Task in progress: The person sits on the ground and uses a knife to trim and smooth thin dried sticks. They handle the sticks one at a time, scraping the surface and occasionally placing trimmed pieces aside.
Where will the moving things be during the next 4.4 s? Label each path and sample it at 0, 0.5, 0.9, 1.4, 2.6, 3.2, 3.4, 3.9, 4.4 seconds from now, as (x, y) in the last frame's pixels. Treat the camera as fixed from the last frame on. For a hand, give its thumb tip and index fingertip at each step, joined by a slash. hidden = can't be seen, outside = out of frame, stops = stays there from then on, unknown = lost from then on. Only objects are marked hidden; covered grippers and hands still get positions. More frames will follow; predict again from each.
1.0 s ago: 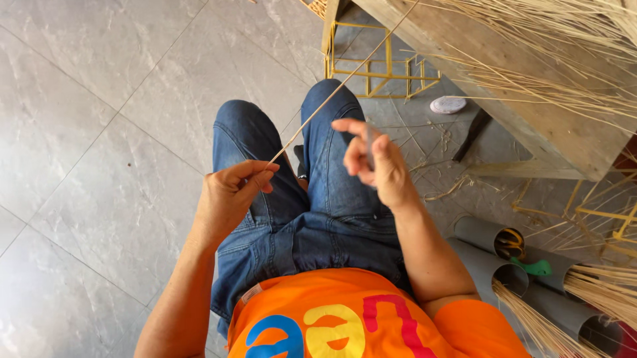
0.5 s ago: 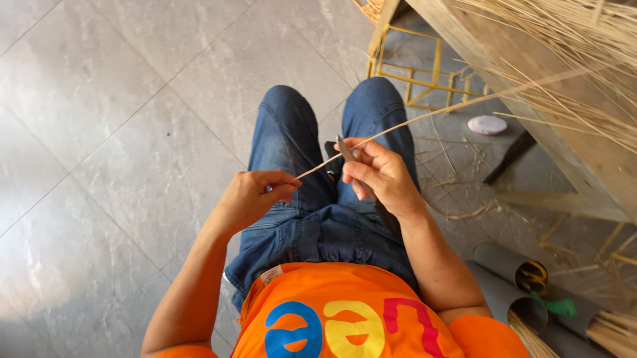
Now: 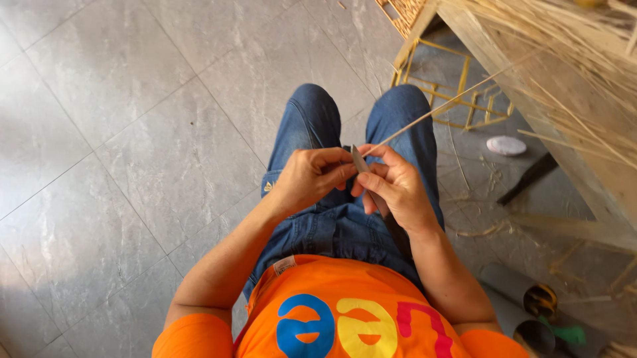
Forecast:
thin dried stick: (443, 105) (443, 123) (440, 136) (461, 145) (485, 148) (482, 155) (477, 168) (462, 163) (439, 166)
knife with dark handle: (378, 199) (382, 203) (395, 200) (436, 199) (411, 208) (434, 200) (487, 202) (420, 206) (459, 195)
left hand: (352, 168)/(356, 163) (356, 182)/(361, 171) (359, 194)/(367, 180) (348, 201)/(357, 190) (367, 204)/(375, 188) (359, 208)/(368, 195) (344, 207)/(352, 198) (359, 207)/(367, 193) (349, 196)/(355, 192)
right hand: (362, 175)/(358, 153) (365, 184)/(365, 166) (379, 184)/(379, 170) (431, 165)/(424, 155) (397, 190)/(396, 179) (438, 177)/(433, 170) (494, 168)/(489, 157) (407, 191)/(408, 170) (450, 174)/(462, 152)

